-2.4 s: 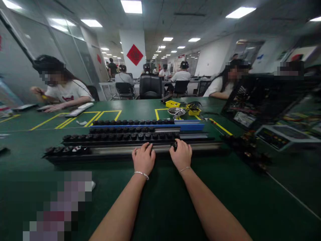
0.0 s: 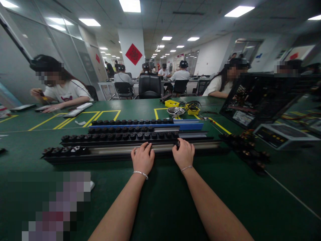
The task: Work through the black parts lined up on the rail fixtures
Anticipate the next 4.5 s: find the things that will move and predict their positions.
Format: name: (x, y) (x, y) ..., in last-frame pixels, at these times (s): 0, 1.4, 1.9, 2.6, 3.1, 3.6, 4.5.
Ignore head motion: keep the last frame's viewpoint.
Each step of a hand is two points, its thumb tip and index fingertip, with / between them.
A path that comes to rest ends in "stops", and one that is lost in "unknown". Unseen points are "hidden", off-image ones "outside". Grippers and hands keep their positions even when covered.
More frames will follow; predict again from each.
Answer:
black plastic socket clip: (178, 145) (180, 144) (180, 144) (181, 144) (182, 144) stops
right hand: (176, 146)/(177, 139) (179, 146)/(180, 139) (179, 146)/(180, 139) (180, 146)/(181, 139) (181, 146)/(182, 139) (182, 146)/(183, 139) (184, 146)/(184, 138)

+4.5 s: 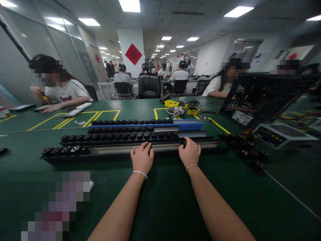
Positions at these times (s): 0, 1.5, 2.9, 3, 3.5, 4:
black plastic socket clip: (184, 143) (188, 143) (191, 144) stops
right hand: (183, 146)/(184, 138) (186, 146)/(188, 140) (189, 146)/(190, 139) stops

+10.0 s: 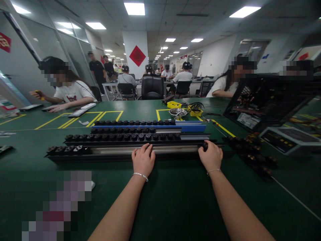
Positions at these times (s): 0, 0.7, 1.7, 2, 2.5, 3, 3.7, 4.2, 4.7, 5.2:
black plastic socket clip: (205, 146) (206, 146) (207, 146) (208, 146) (209, 146) (209, 146) (211, 146) (211, 146) stops
right hand: (202, 147)/(204, 142) (203, 148)/(204, 142) (204, 148)/(206, 142) (205, 148)/(207, 142) (206, 148)/(208, 142) (206, 148)/(208, 142) (207, 148)/(210, 141) (208, 148)/(211, 141) stops

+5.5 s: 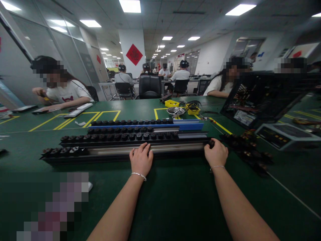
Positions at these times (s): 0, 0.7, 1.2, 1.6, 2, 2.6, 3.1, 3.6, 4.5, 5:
black plastic socket clip: (212, 143) (213, 144) (214, 144) (215, 144) (216, 144) (218, 144) (219, 144) (219, 143) (222, 144) (223, 144)
right hand: (208, 145)/(211, 140) (210, 145)/(213, 140) (211, 145)/(214, 140) (212, 145)/(215, 140) (213, 145)/(216, 140) (214, 145)/(218, 140) (215, 145)/(218, 140) (216, 145)/(219, 139) (218, 145)/(221, 139) (219, 145)/(223, 140)

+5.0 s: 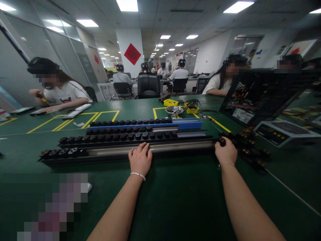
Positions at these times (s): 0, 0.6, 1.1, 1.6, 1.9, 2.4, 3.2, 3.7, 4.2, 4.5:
black plastic socket clip: (222, 142) (223, 142) (224, 141) (226, 141) (227, 141) (229, 141) (231, 141) (240, 141) (277, 166) (266, 165)
right hand: (218, 143)/(221, 138) (219, 143)/(223, 137) (220, 142)/(225, 138) (221, 142)/(226, 137) (222, 142)/(227, 138) (224, 142)/(229, 137) (227, 142)/(231, 138) (234, 142)/(238, 138) (272, 163)/(275, 161) (270, 159)/(273, 153)

